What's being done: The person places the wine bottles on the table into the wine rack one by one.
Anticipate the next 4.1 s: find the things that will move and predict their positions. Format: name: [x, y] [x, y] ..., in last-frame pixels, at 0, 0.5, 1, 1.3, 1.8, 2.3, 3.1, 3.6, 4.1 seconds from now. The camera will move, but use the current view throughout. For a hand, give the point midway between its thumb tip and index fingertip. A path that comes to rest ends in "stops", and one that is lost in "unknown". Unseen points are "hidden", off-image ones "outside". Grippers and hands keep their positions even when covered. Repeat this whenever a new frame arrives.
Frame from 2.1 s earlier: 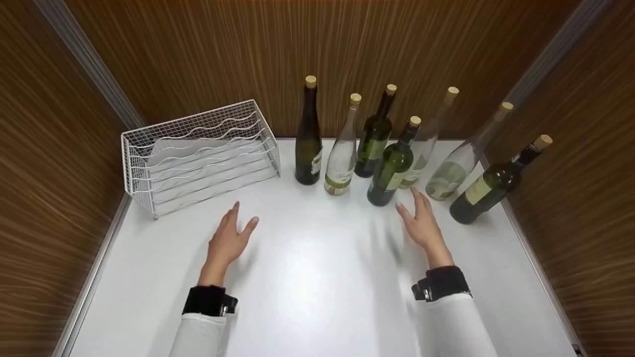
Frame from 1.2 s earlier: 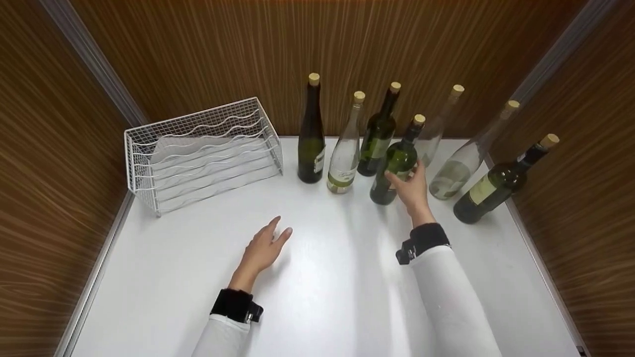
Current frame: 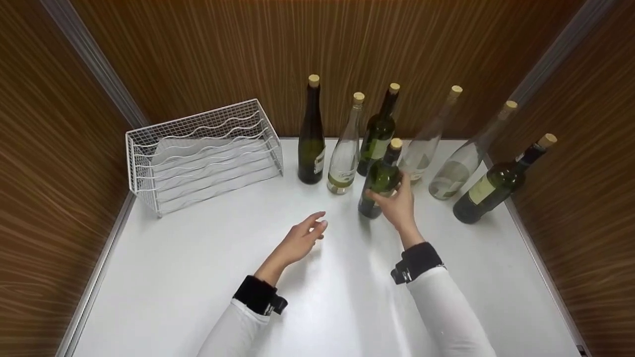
green wine bottle with cream label: [380, 184] [351, 200] [342, 209] [342, 214] [341, 219] [334, 222] [294, 227] [265, 218] [232, 215]
left hand: [332, 214] [328, 205] [321, 201] [327, 214] [328, 243] [318, 245] [279, 260] [265, 256] [243, 252]
right hand: [386, 177] [358, 197] [346, 208] [341, 215] [341, 223] [336, 226] [307, 229] [282, 228] [277, 232]

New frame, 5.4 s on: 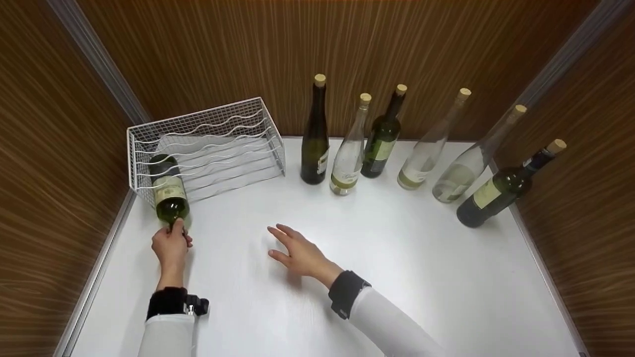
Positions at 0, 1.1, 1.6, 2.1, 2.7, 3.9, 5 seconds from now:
left hand: [189, 222] [184, 213] [181, 210] [176, 207] [203, 202] [284, 212] [295, 214]
right hand: [274, 237] [259, 233] [261, 234] unknown

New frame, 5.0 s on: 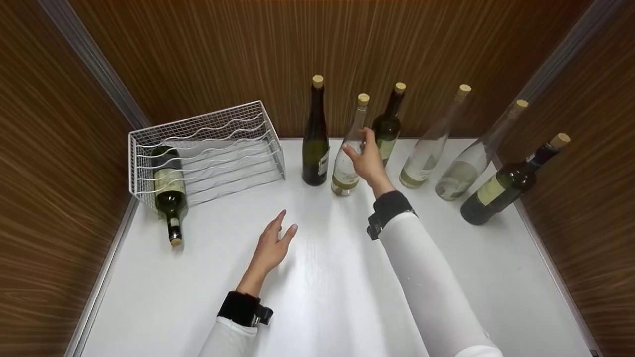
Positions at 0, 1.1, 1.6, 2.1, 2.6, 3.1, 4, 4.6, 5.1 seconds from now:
clear wine bottle with white and yellow label: [348, 158] [333, 176] [321, 187] [314, 207] [315, 214] [315, 219] [316, 224] [314, 225] [308, 225]
left hand: [296, 215] [302, 200] [298, 187] [298, 196] [308, 217] [312, 238] [313, 251] [312, 251] [304, 253]
right hand: [357, 135] [336, 166] [321, 186] [313, 210] [313, 223] [321, 220] [332, 212] [328, 211] [321, 211]

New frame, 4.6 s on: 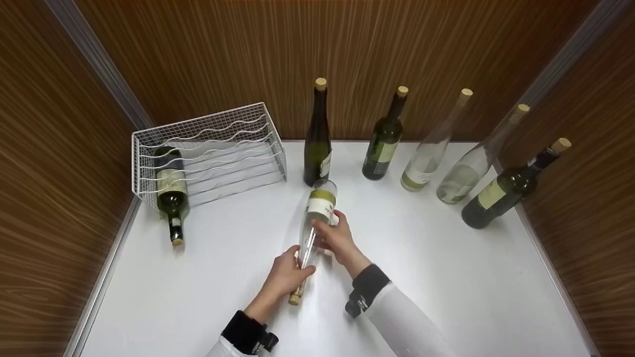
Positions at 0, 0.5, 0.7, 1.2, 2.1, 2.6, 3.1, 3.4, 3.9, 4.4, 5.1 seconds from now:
clear wine bottle with white and yellow label: [315, 227] [309, 227] [304, 226] [289, 221] [256, 217] [232, 215] [210, 205] [202, 197] [200, 188] [201, 183] [203, 181]
left hand: [313, 253] [305, 254] [300, 254] [289, 252] [262, 246] [241, 241] [221, 230] [213, 221] [209, 208] [210, 204] [209, 202]
right hand: [329, 213] [322, 212] [317, 212] [301, 208] [280, 227] [281, 228] [277, 232] [274, 232] [270, 229] stops

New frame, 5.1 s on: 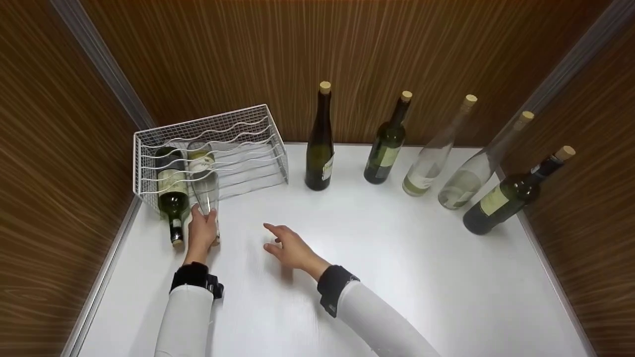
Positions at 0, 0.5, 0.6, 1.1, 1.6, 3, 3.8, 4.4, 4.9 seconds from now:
tall dark tapered wine bottle: [320, 149] [320, 149] [320, 149] [320, 149] [320, 149] [320, 149] [320, 148] [324, 154] [323, 162]
left hand: [210, 203] [213, 208] [213, 208] [212, 208] [216, 210] [292, 185] [303, 186] stops
right hand: [270, 232] [273, 231] [275, 231] [278, 231] [290, 225] [340, 131] [327, 108] [332, 118] [332, 136]

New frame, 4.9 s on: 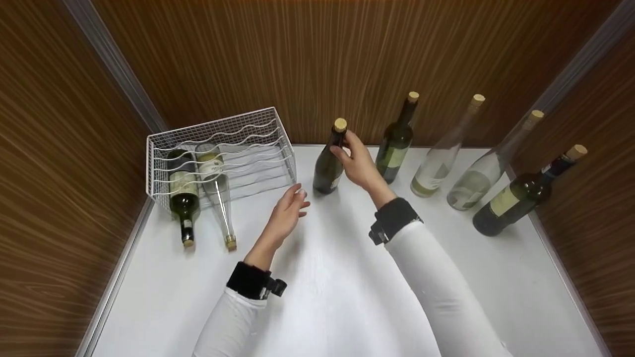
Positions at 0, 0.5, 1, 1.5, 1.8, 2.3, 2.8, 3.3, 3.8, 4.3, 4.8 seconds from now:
tall dark tapered wine bottle: [330, 163] [326, 174] [321, 190] [319, 210] [318, 216] [318, 223] [318, 226] [318, 226] [315, 228] [310, 229] [307, 228]
left hand: [307, 185] [311, 180] [309, 191] [311, 206] [313, 212] [319, 223] [325, 231] [324, 229] [321, 234] [323, 247] [319, 247]
right hand: [339, 137] [333, 163] [325, 198] [322, 236] [322, 251] [325, 264] [330, 266] [334, 260] [327, 269] [322, 269] [316, 268]

